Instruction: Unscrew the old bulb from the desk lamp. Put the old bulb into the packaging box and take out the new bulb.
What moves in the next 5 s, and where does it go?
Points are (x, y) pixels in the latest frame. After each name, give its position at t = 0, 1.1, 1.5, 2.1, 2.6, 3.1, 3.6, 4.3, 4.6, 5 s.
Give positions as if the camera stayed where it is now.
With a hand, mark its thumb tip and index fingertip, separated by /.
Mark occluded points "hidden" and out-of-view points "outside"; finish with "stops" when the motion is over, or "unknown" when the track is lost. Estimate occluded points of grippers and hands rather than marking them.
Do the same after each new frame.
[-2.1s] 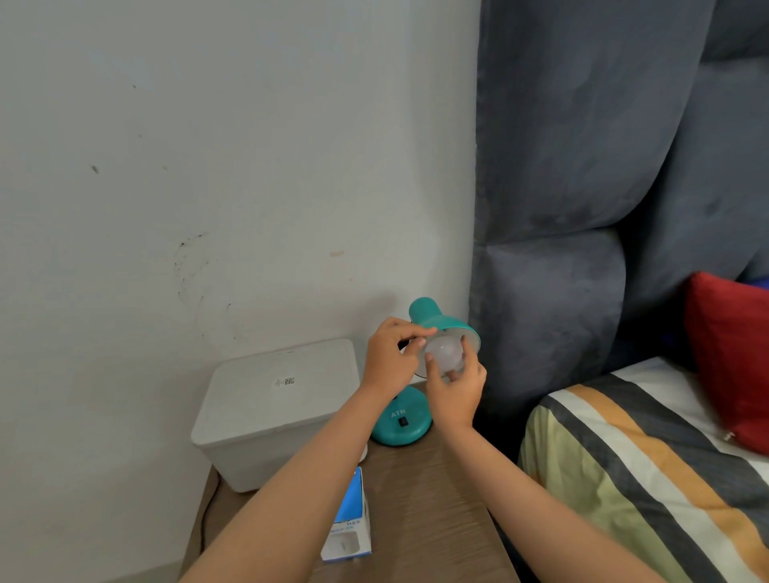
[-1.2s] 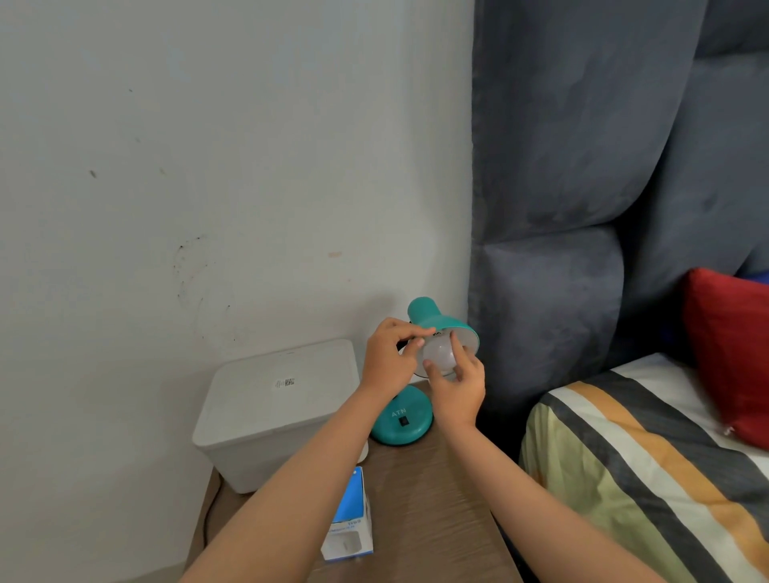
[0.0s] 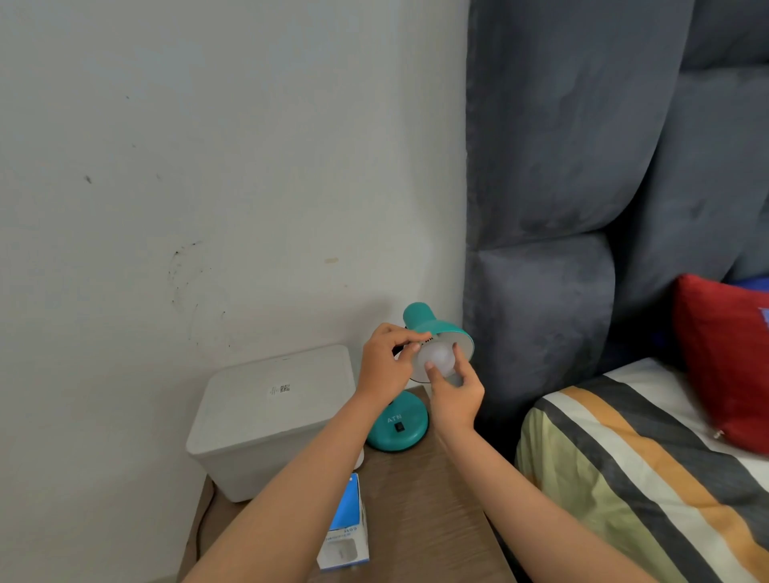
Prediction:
white light bulb: (439, 359) (442, 362) (444, 361) (446, 358) (447, 360) (443, 358) (446, 372) (367, 522) (340, 535) (330, 532)
blue and white bulb carton: (346, 525) (346, 525) (346, 525) (346, 525) (346, 525) (346, 525) (346, 525) (328, 533) (293, 534) (290, 531)
left hand: (418, 342)/(428, 332) (417, 344)/(429, 332) (417, 344)/(428, 333) (418, 343)/(430, 332) (417, 344)/(429, 333) (413, 342)/(425, 331) (412, 346)/(426, 334) (353, 513)/(335, 473) (319, 509)/(302, 476) (312, 508)/(295, 472)
right hand: (429, 364)/(454, 345) (431, 364)/(454, 348) (436, 362)/(450, 346) (434, 360)/(449, 341) (436, 358)/(446, 343) (426, 365)/(435, 353) (434, 379)/(449, 363) (375, 515)/(394, 490) (353, 522)/(373, 500) (339, 517)/(370, 496)

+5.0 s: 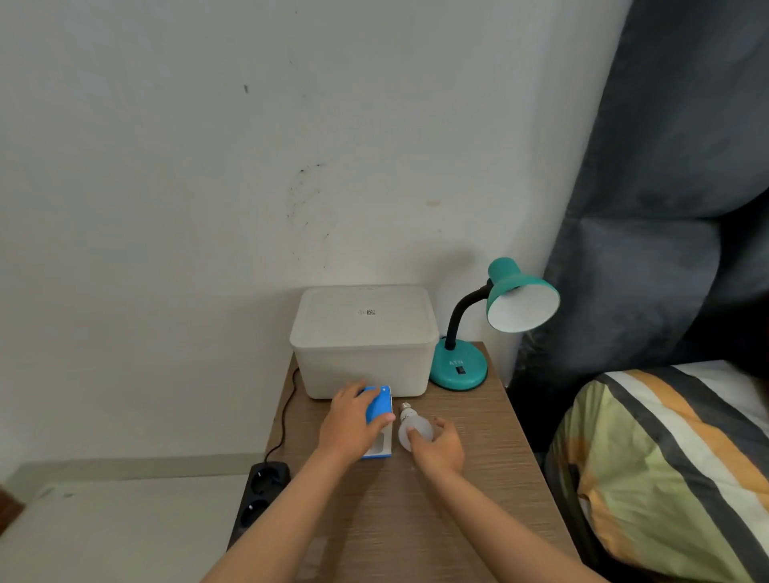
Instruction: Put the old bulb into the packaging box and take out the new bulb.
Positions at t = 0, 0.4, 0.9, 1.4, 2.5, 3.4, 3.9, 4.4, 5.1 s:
white light bulb: (415, 428) (449, 412) stops
white light bulb: hidden hidden hidden hidden hidden (365, 419) (363, 418) (374, 401) (416, 439)
blue and white bulb carton: (377, 422) (372, 422) (369, 422) (370, 422) (369, 420) (369, 435) stops
left hand: (393, 411)/(376, 381) (386, 416)/(356, 381) (364, 420)/(351, 404) (364, 420)/(352, 405) (357, 416)/(351, 405) (372, 441)/(347, 375) (363, 452)/(349, 387) (364, 450)/(348, 386) (366, 444)/(356, 390)
right hand: (409, 426)/(434, 418) (415, 409)/(418, 391) (384, 419)/(388, 407) (384, 421)/(389, 406) (382, 422)/(387, 401) (382, 415)/(385, 385) (361, 422)/(372, 390) (368, 399)/(383, 375) (375, 385)/(382, 365)

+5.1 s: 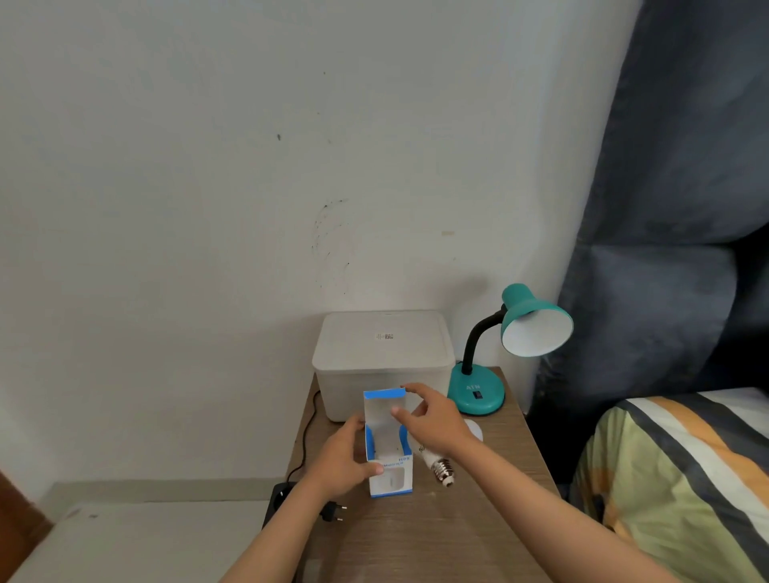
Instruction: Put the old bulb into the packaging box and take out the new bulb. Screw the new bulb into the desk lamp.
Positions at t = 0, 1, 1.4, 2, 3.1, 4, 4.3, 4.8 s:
white light bulb: (434, 462) (439, 485) (442, 494) (534, 394) (538, 331) stops
blue and white bulb carton: (389, 456) (389, 452) (391, 451) (395, 414) stops
left hand: (385, 466)/(374, 413) (381, 461)/(369, 418) (383, 464)/(371, 420) (482, 401)/(462, 353) (516, 318)/(536, 306) stops
right hand: (393, 406)/(400, 387) (393, 430)/(396, 422) (392, 436)/(397, 434) (540, 391)/(535, 386) (524, 339)/(553, 321) (523, 339)/(548, 331) (524, 336)/(550, 330) (518, 337)/(551, 329)

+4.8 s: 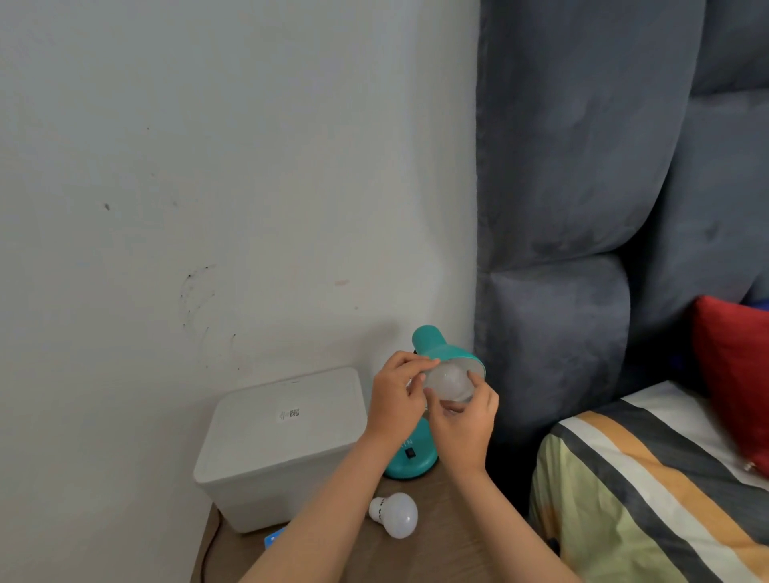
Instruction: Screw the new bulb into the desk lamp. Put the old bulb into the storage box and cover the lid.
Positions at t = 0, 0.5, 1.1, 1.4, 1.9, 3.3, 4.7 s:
left hand: (422, 375)/(439, 360) (422, 374)/(439, 362) (421, 375)/(439, 363) (422, 375)/(438, 363) (421, 375)/(439, 362) (426, 373)/(438, 361) (261, 438)/(205, 430)
right hand: (429, 392)/(462, 374) (434, 387)/(464, 375) (439, 385)/(468, 373) (438, 386)/(464, 375) (436, 388)/(464, 375) (430, 398)/(452, 367) (323, 408)/(355, 387)

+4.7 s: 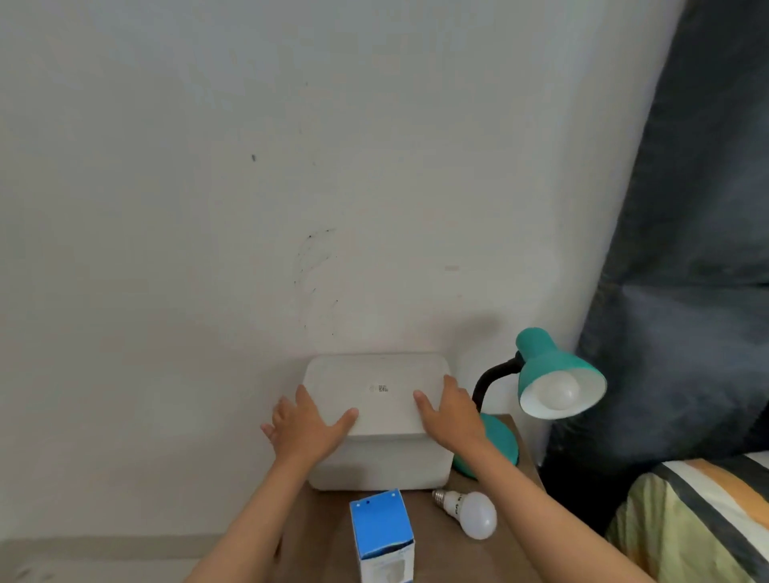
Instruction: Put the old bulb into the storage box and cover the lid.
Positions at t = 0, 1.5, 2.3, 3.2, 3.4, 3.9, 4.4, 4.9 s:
white light bulb: (469, 511) (469, 511) (469, 511) (469, 510) (462, 507) (440, 415) (395, 379) (398, 382)
white storage box lid: (376, 393) (377, 371) outside outside stops
left hand: (355, 406)/(301, 386) (356, 413)/(293, 367) outside (368, 496)/(311, 448) (358, 440)/(289, 413) (358, 426)/(296, 413) (358, 426)/(294, 410) (357, 425)/(285, 411)
right hand: (416, 390)/(445, 376) (421, 395)/(450, 357) outside (470, 534)/(491, 489) (457, 525)/(478, 483) (440, 437)/(456, 403) (397, 383)/(403, 362) (403, 395)/(415, 367)

